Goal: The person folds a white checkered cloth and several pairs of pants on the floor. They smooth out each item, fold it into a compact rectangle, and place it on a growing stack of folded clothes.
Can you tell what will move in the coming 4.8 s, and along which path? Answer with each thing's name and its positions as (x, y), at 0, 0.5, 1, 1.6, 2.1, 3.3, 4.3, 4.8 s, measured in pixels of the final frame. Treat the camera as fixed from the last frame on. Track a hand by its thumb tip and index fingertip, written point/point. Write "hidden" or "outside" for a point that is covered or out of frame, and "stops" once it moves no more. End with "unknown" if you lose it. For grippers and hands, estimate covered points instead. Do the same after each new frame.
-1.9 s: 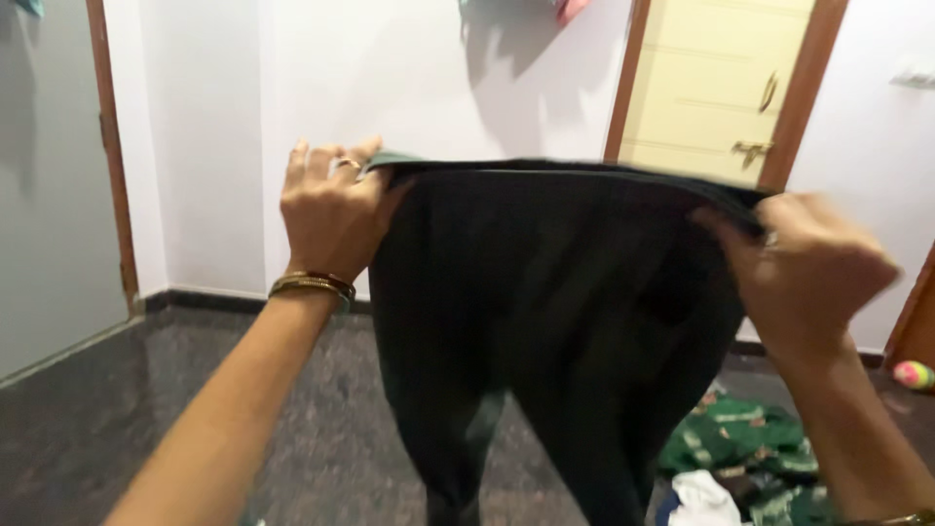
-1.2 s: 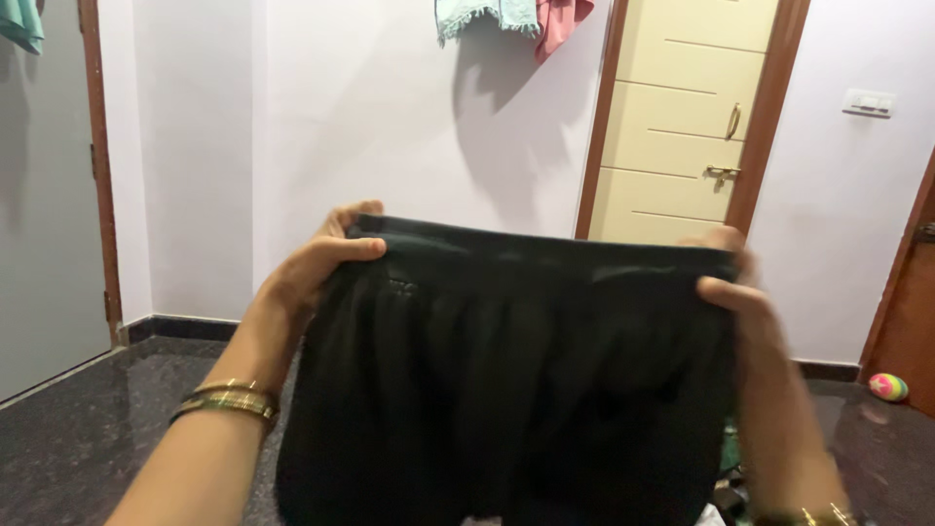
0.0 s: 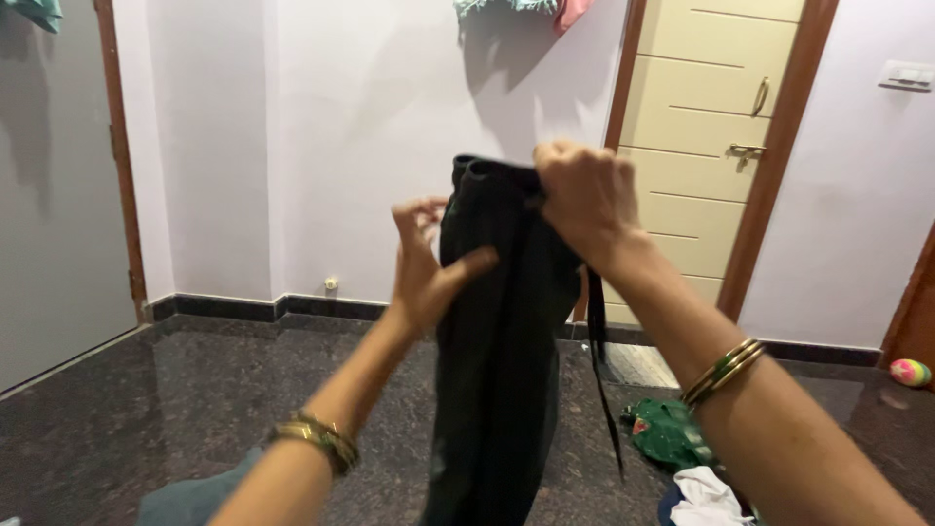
olive green drawstring pants: (500, 343) (511, 335) (494, 380) (473, 390) (455, 391) (508, 391) (493, 379) (511, 419)
left hand: (493, 257)/(439, 203) (461, 326)/(466, 317) (462, 384)/(474, 374) (402, 285)/(448, 281) (383, 281)/(427, 278) (454, 263)/(466, 281) (442, 287)/(450, 296) (449, 298)/(478, 324)
right hand: (541, 175)/(559, 183) (569, 183)/(604, 160) (577, 203)/(561, 187) (578, 397)/(553, 385) (532, 351)/(530, 328) (647, 277)/(613, 280) (579, 297)/(567, 305) (588, 320)/(575, 323)

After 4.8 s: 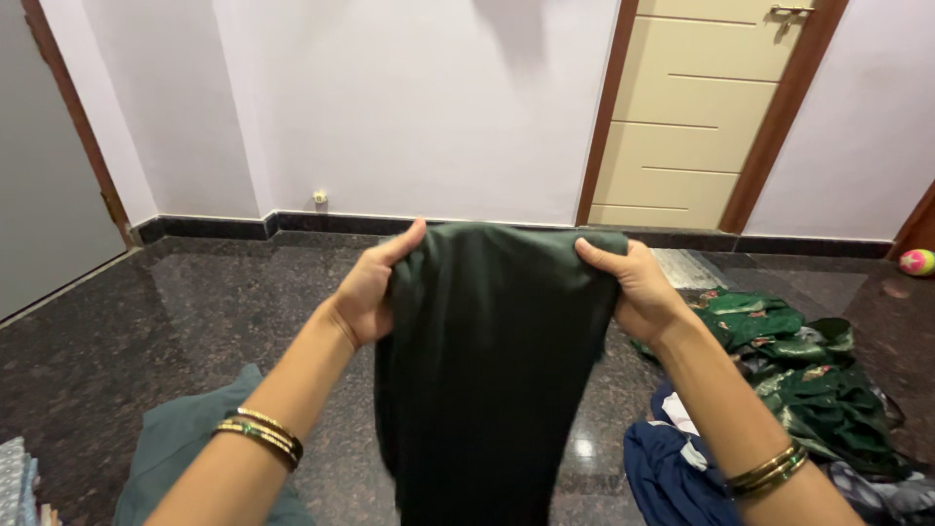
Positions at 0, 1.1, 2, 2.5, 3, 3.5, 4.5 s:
olive green drawstring pants: (494, 358) (465, 334) (468, 314) (446, 289) (416, 309) (428, 316) (498, 337)
left hand: (417, 224)/(452, 254) (432, 169)/(487, 198) (388, 157)/(457, 169) (358, 177)/(419, 173) (312, 208)/(369, 199) (312, 221)/(363, 209) (343, 287)/(367, 277)
right hand: (585, 244)/(570, 247) (537, 325)/(543, 317) (533, 443)/(516, 426) (609, 430)/(584, 410) (575, 430)/(560, 429) (563, 449)/(555, 434) (771, 400)/(759, 385)

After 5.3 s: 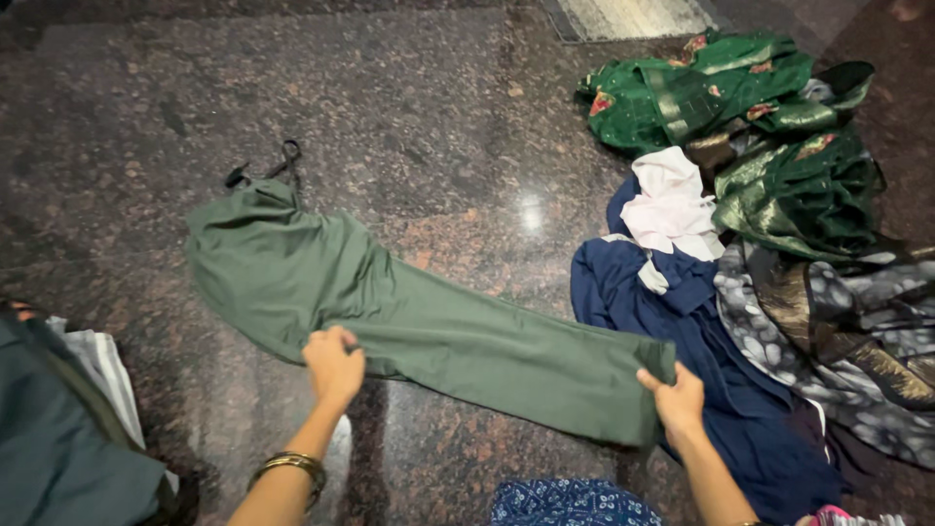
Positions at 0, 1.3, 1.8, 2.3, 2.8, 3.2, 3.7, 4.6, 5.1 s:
olive green drawstring pants: (424, 324) (470, 318) (423, 318) (386, 294) (377, 280) (385, 287) (388, 289) (399, 293) (441, 300)
left hand: (356, 352)/(350, 342) (549, 336)/(547, 309) (255, 324)/(232, 347) (234, 249)/(249, 246) (221, 214)/(225, 208) (260, 215)/(239, 205) (258, 209)/(242, 222) (215, 274)/(163, 248) (474, 364)/(475, 330)
right hand: (641, 374)/(652, 364) (715, 363)/(716, 345) (429, 328)/(435, 297) (419, 322)/(423, 290) (420, 321)/(424, 289) (425, 325)/(429, 292) (429, 327)/(434, 293) (424, 320)/(427, 286) (558, 345)/(564, 330)

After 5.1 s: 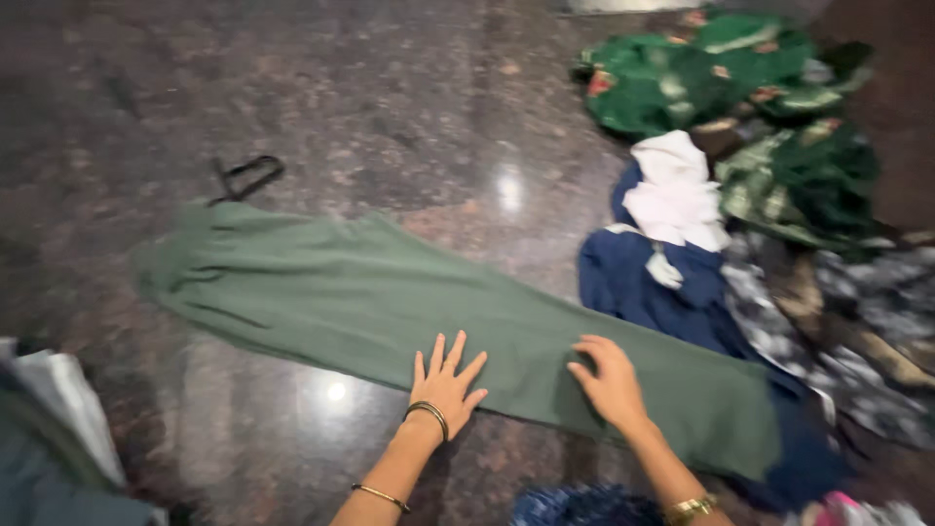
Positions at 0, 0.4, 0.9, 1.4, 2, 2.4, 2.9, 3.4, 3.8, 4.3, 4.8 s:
olive green drawstring pants: (446, 319) (442, 332) (409, 349) (360, 314) (354, 318) (435, 354) (442, 363) (423, 369) (439, 365) (434, 357) (434, 357)
left hand: (486, 393)/(485, 353) (570, 465)/(569, 430) (433, 352)/(437, 343) (360, 309)/(312, 303) (345, 338)/(325, 310) (420, 386)/(401, 377) (431, 368)/(409, 384) (505, 357)/(497, 330) (506, 370)/(510, 320) (515, 354)/(492, 343) (483, 360)/(479, 306)
right hand: (576, 368)/(581, 350) (733, 451)/(774, 455) (631, 377)/(636, 357) (469, 367)/(480, 353) (498, 363)/(519, 356) (614, 342)/(631, 316) (454, 424)/(451, 388) (474, 422)/(474, 411) (599, 377)/(604, 344) (582, 377)/(587, 350) (581, 356)/(587, 334)

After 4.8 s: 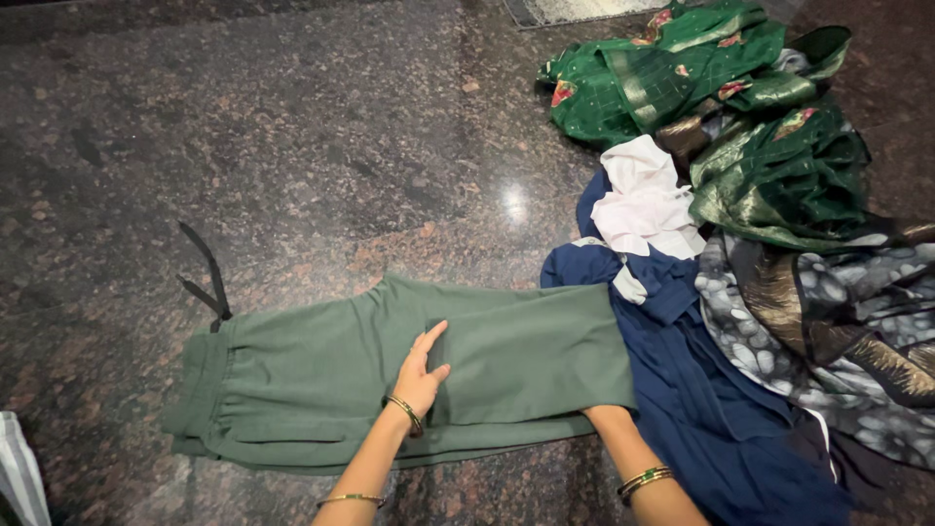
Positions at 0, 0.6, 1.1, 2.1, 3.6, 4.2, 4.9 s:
olive green drawstring pants: (406, 373) (407, 373) (387, 367) (342, 374) (336, 440) (89, 446) outside
left hand: (453, 373)/(446, 318) (445, 395)/(437, 325) (439, 406)/(410, 358) (194, 383)/(195, 388) (257, 492)/(256, 472) outside outside
right hand: (560, 364)/(566, 341) (562, 370)/(570, 349) (622, 405)/(615, 402) (255, 447)/(270, 429) (370, 447)/(385, 427) outside outside

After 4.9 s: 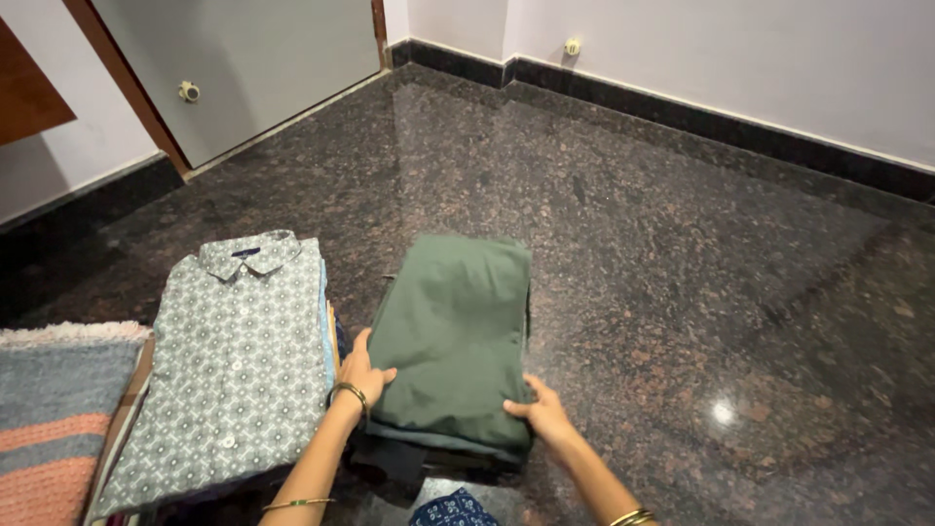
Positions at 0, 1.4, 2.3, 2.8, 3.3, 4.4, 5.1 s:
olive green drawstring pants: (453, 333) (441, 350) stops
navy blue pants: outside outside outside outside outside (774, 439) outside
left hand: (392, 375)/(363, 333) (463, 370)/(446, 316) (615, 489)/(628, 458) outside outside (642, 345)/(669, 317) outside
right hand: (507, 405)/(511, 377) (430, 297)/(432, 258) outside/(697, 502) outside outside outside outside

